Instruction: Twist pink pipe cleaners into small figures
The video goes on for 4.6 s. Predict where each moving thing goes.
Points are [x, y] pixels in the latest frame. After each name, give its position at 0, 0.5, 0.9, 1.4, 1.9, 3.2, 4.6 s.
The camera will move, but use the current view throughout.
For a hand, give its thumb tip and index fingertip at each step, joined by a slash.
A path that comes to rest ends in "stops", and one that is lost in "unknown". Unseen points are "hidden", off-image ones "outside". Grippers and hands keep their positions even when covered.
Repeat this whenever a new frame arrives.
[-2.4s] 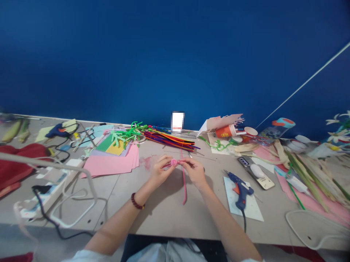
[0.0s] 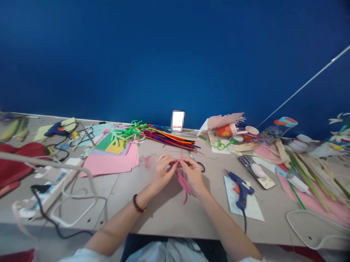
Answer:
pink pipe cleaner figure: [182, 177] [181, 177] [181, 178] [179, 182] [178, 176] [179, 177] [178, 167]
left hand: [176, 164]/[178, 162] [176, 164]/[177, 164] [176, 165]/[177, 166] [176, 165]/[177, 166] [175, 165]/[177, 165] [176, 165]/[178, 166] [174, 159]/[174, 157]

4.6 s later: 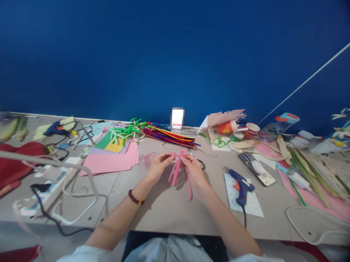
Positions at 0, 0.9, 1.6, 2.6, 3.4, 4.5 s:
pink pipe cleaner figure: [178, 164] [175, 164] [182, 167] [174, 172] [175, 178] [175, 181]
left hand: [174, 157]/[173, 155] [173, 157]/[172, 156] [169, 154]/[169, 151] [172, 156]/[169, 156] [177, 161]/[175, 160] [180, 164]/[178, 163]
right hand: [182, 158]/[182, 158] [178, 160]/[180, 160] [188, 158]/[190, 159] [179, 163]/[176, 161] [180, 163]/[176, 162] [183, 163]/[179, 163]

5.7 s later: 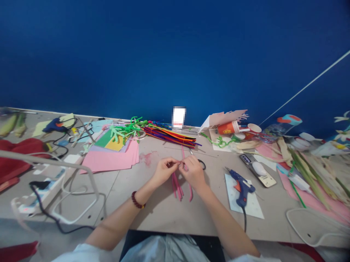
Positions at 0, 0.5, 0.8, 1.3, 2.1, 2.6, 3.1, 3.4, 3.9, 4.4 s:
pink pipe cleaner figure: [176, 181] [176, 181] [175, 177] [175, 178] [175, 180] [175, 179] [175, 179] [176, 179] [175, 177] [178, 168]
left hand: [180, 164]/[180, 164] [179, 163]/[179, 164] [177, 159]/[176, 159] [178, 161]/[177, 161] [177, 161]/[179, 163] [178, 160]/[177, 161] [173, 160]/[173, 161] [171, 159]/[172, 160] [161, 152]/[161, 152] [169, 155]/[171, 154]
right hand: [184, 163]/[181, 167] [184, 163]/[182, 164] [184, 159]/[182, 159] [180, 161]/[181, 163] [180, 161]/[181, 163] [185, 156]/[186, 157] [191, 160]/[187, 155] [190, 159]/[185, 157] [177, 170]/[174, 169] [183, 160]/[179, 161]

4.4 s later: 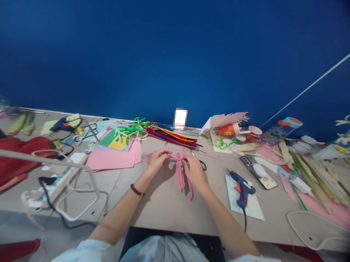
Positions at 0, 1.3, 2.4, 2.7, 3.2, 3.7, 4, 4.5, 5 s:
pink pipe cleaner figure: [179, 167] [182, 161] [171, 150] [167, 147] [166, 145] [170, 149] [174, 152] [175, 154] [174, 157]
long pink pipe cleaner: [190, 185] [190, 185] [185, 182] [182, 188] [173, 167] [185, 179] [179, 159] [182, 160] [183, 161]
left hand: [170, 155]/[172, 154] [178, 163]/[180, 162] [170, 154]/[172, 152] [166, 150]/[168, 153] [163, 149]/[164, 148] [168, 152]/[168, 151] [172, 155]/[171, 154] [173, 153]/[173, 156] [173, 155]/[173, 157]
right hand: [184, 160]/[180, 161] [184, 157]/[183, 157] [190, 155]/[188, 156] [173, 169]/[173, 167] [174, 173]/[170, 169] [176, 164]/[175, 162] [177, 160]/[175, 161] [180, 162]/[177, 162] [181, 162]/[178, 163]

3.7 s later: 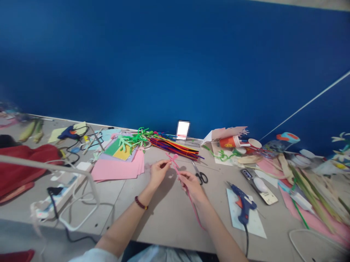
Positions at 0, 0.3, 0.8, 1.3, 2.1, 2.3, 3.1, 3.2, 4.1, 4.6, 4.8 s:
pink pipe cleaner figure: [173, 160] [177, 164] [178, 166] [177, 168] [186, 183] [186, 186] [177, 169] [178, 168] [183, 183] [181, 169] [181, 168]
long pink pipe cleaner: [190, 196] [183, 175] [185, 176] [186, 177] [188, 173] [186, 174] [201, 200] [201, 201] [213, 193] [187, 187] [188, 183]
left hand: [171, 163]/[171, 162] [175, 166]/[174, 165] [176, 165]/[176, 168] [176, 167]/[175, 169] [184, 180]/[182, 183] [184, 182]/[183, 185] [176, 167]/[175, 168] [176, 167]/[175, 169] [183, 180]/[181, 182] [180, 171]/[179, 169] [179, 169]/[177, 166]
right hand: [179, 176]/[178, 174] [180, 173]/[178, 173] [182, 174]/[179, 174] [184, 174]/[180, 174] [189, 171]/[189, 173] [188, 171]/[187, 173] [178, 184]/[172, 182] [178, 185]/[173, 182] [184, 178]/[183, 181] [186, 183]/[181, 180] [187, 182]/[184, 180]

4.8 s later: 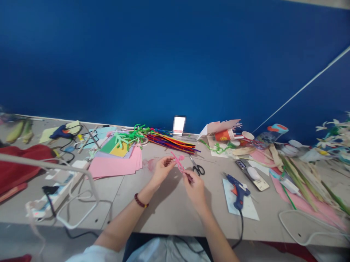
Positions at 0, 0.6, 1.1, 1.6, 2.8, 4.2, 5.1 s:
pink pipe cleaner figure: [178, 162] [178, 163] [177, 163] [178, 161] [188, 185] [172, 166] [183, 164]
long pink pipe cleaner: [185, 175] [183, 176] [184, 172] [183, 171] [189, 169] [187, 173] [207, 186]
left hand: [176, 163]/[175, 160] [175, 164]/[177, 164] [177, 164]/[176, 164] [175, 164]/[175, 163] [186, 185]/[187, 185] [176, 162]/[175, 164] [181, 166]/[179, 164]
right hand: [185, 174]/[181, 172] [181, 173]/[176, 168] [183, 172]/[178, 171] [182, 171]/[178, 168] [187, 170]/[185, 172] [186, 172]/[182, 172] [184, 170]/[179, 168]

